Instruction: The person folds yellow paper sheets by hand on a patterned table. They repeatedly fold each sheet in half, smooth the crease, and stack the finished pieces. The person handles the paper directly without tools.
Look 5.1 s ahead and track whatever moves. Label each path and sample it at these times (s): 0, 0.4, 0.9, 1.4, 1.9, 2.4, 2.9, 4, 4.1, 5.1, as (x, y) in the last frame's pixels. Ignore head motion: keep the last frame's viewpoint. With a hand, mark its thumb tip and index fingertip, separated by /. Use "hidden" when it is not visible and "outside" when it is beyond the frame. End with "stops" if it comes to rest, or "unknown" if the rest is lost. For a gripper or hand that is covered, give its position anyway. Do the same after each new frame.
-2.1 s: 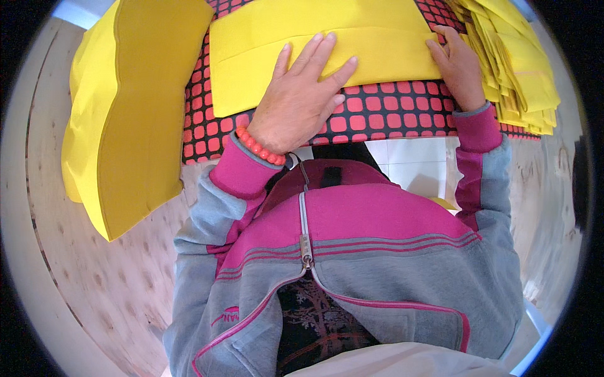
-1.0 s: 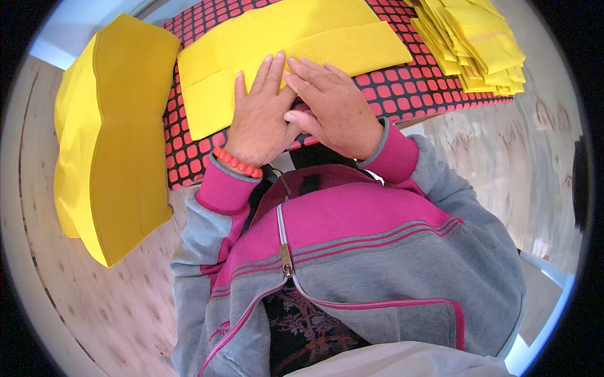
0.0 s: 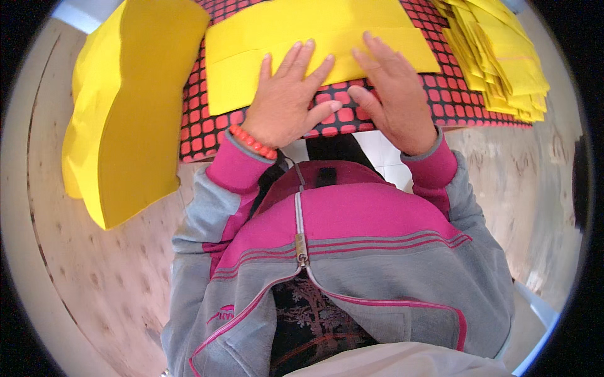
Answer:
yellow paper sheet: (319, 45) (311, 44) (313, 44) (316, 44) (322, 41) (323, 46) (316, 45) (366, 26) (370, 28) (332, 109)
left hand: (334, 105)/(330, 58) (365, 100)/(351, 52) (321, 89)/(288, 48) (280, 111)/(246, 74) (275, 113)/(253, 70) (296, 106)/(279, 63) (250, 133)/(227, 95) (292, 46)/(312, 21) (294, 47)/(309, 22) (273, 143)/(290, 118)
right hand: (358, 89)/(366, 53) (383, 81)/(385, 51) (384, 80)/(382, 49) (363, 78)/(368, 47) (370, 94)/(377, 56) (355, 97)/(364, 58) (411, 91)/(422, 60) (424, 87)/(426, 82) (421, 94)/(424, 89) (406, 119)/(415, 78)

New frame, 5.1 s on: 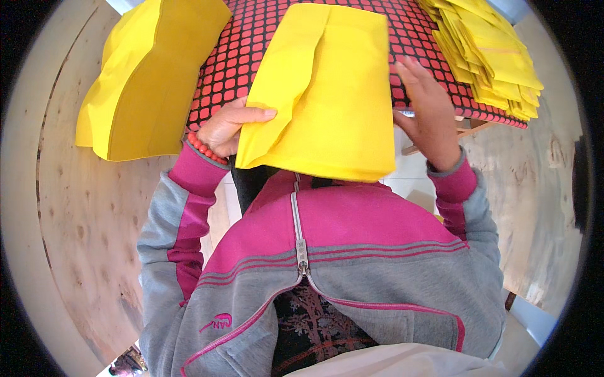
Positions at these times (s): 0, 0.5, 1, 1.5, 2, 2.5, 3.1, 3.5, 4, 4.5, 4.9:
yellow paper sheet: (326, 90) (328, 77) (322, 68) (320, 66) (314, 52) (313, 50) (311, 50) (316, 50) (315, 50) (317, 52) (322, 49)
left hand: (271, 112)/(289, 98) (256, 62)/(266, 56) (284, 109)/(290, 75) (241, 121)/(253, 101) (229, 85)/(230, 87) (226, 84)/(225, 76) (226, 77)/(221, 83) (226, 73)/(221, 69) (240, 71)/(234, 47) (349, 77)/(338, 41) (343, 72)/(335, 42)
right hand: (395, 104)/(399, 65) (347, 99)/(344, 91) (339, 94)/(333, 84) (412, 81)/(398, 66) (408, 51)/(410, 49) (403, 44)/(406, 42) (402, 40)/(407, 40) (400, 36)/(404, 31) (401, 40)/(404, 25) (402, 39)/(404, 23) (358, 53)/(356, 31)

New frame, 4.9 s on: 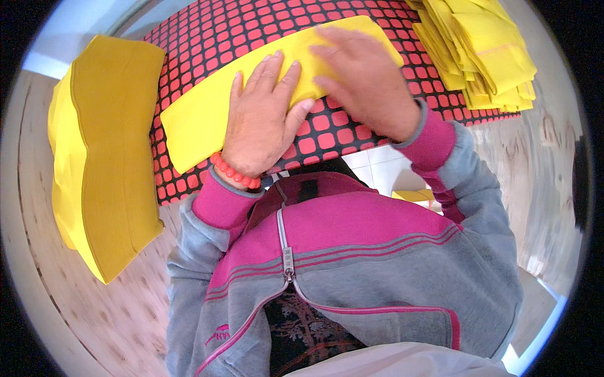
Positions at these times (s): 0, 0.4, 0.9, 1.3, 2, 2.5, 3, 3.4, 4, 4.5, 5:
yellow paper sheet: (278, 80) (288, 77) (282, 76) (282, 77) (269, 85) (262, 89) (261, 92) (258, 93) (274, 84) (282, 79) (285, 75)
left hand: (310, 105)/(293, 65) (302, 97)/(295, 62) (305, 97)/(296, 65) (299, 96)/(296, 65) (305, 95)/(297, 63) (249, 139)/(229, 134) (233, 171)/(210, 142) (270, 147)/(238, 105) (244, 95)/(209, 67) (222, 112)/(187, 87) (223, 111)/(190, 86)
right hand: (324, 75)/(318, 47) (334, 102)/(340, 85) (349, 90)/(360, 74) (326, 122)/(326, 106) (310, 55)/(294, 34) (295, 76)/(282, 38) (292, 86)/(286, 40) (296, 80)/(281, 39) (295, 74)/(284, 37) (361, 32)/(357, 13) (244, 82)/(234, 60)

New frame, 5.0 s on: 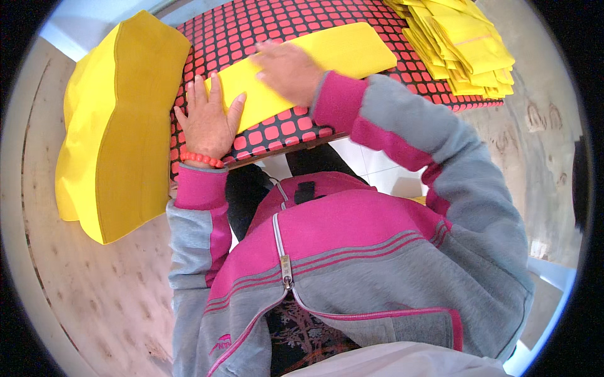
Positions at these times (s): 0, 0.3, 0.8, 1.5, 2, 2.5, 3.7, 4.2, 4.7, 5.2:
yellow paper sheet: (297, 71) (297, 69) (280, 74) (294, 70) (295, 65) (297, 70) (292, 73) (299, 131) (312, 78) (278, 39)
left hand: (241, 99)/(211, 77) (240, 100)/(211, 77) (356, 45)/(331, 22) (235, 101)/(206, 81) unknown
right hand: (262, 75)/(254, 56) (343, 36)/(340, 20) (346, 36)/(340, 19) (351, 32)/(345, 17) (221, 86)/(214, 71) (351, 27)/(348, 13) (349, 29)/(352, 23) (365, 116)/(365, 127) outside outside

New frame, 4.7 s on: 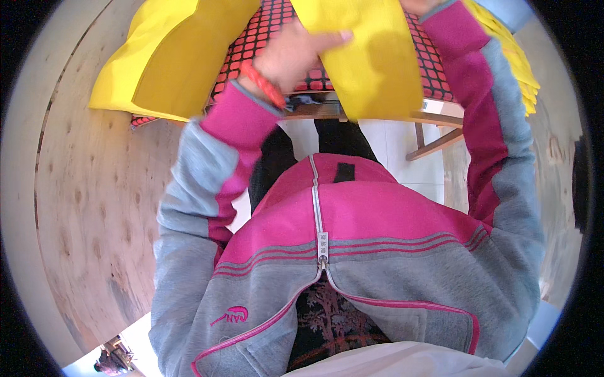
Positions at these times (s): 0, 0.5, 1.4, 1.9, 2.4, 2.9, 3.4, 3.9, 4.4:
yellow paper sheet: (359, 28) (337, 5) (334, 35) (334, 35) (334, 42) (334, 51) (330, 61) (327, 64) (333, 39)
left hand: (350, 34)/(354, 23) (319, 13)/(325, 4) (309, 63)/(293, 36) (346, 84)/(336, 52) (347, 91)/(339, 51) (322, 94)/(326, 53) (356, 83)/(367, 50) (285, 119)/(289, 109) (281, 91)/(302, 98)
right hand: outside outside (372, 18)/(373, 23) (319, 44)/(302, 31) (320, 6)/outside outside (313, 3)/outside (313, 5)/outside (348, 49)/(347, 29)

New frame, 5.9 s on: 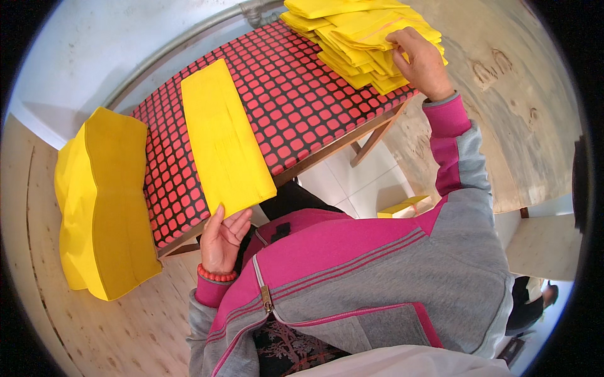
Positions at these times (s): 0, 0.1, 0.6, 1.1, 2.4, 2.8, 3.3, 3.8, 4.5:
yellow paper sheet: (223, 134) (223, 134) (223, 135) (222, 136) (266, 123) (288, 85) outside (410, 15) (407, 15)
left hand: (216, 208)/(230, 197) (216, 209)/(230, 198) (217, 209)/(230, 199) (215, 208)/(228, 198) (287, 199)/(307, 214) (273, 207)/(287, 215) (250, 215)/(262, 216) (241, 215)/(252, 214) (240, 215)/(251, 214)
right hand: (395, 50)/(392, 40) (393, 45)/(393, 37) (376, 50)/(376, 45) (326, 151)/(328, 139) (315, 156)/(311, 144) (347, 106)/(341, 87) (452, 21)/(440, 10) (441, 36)/(432, 28) (438, 36)/(427, 30)

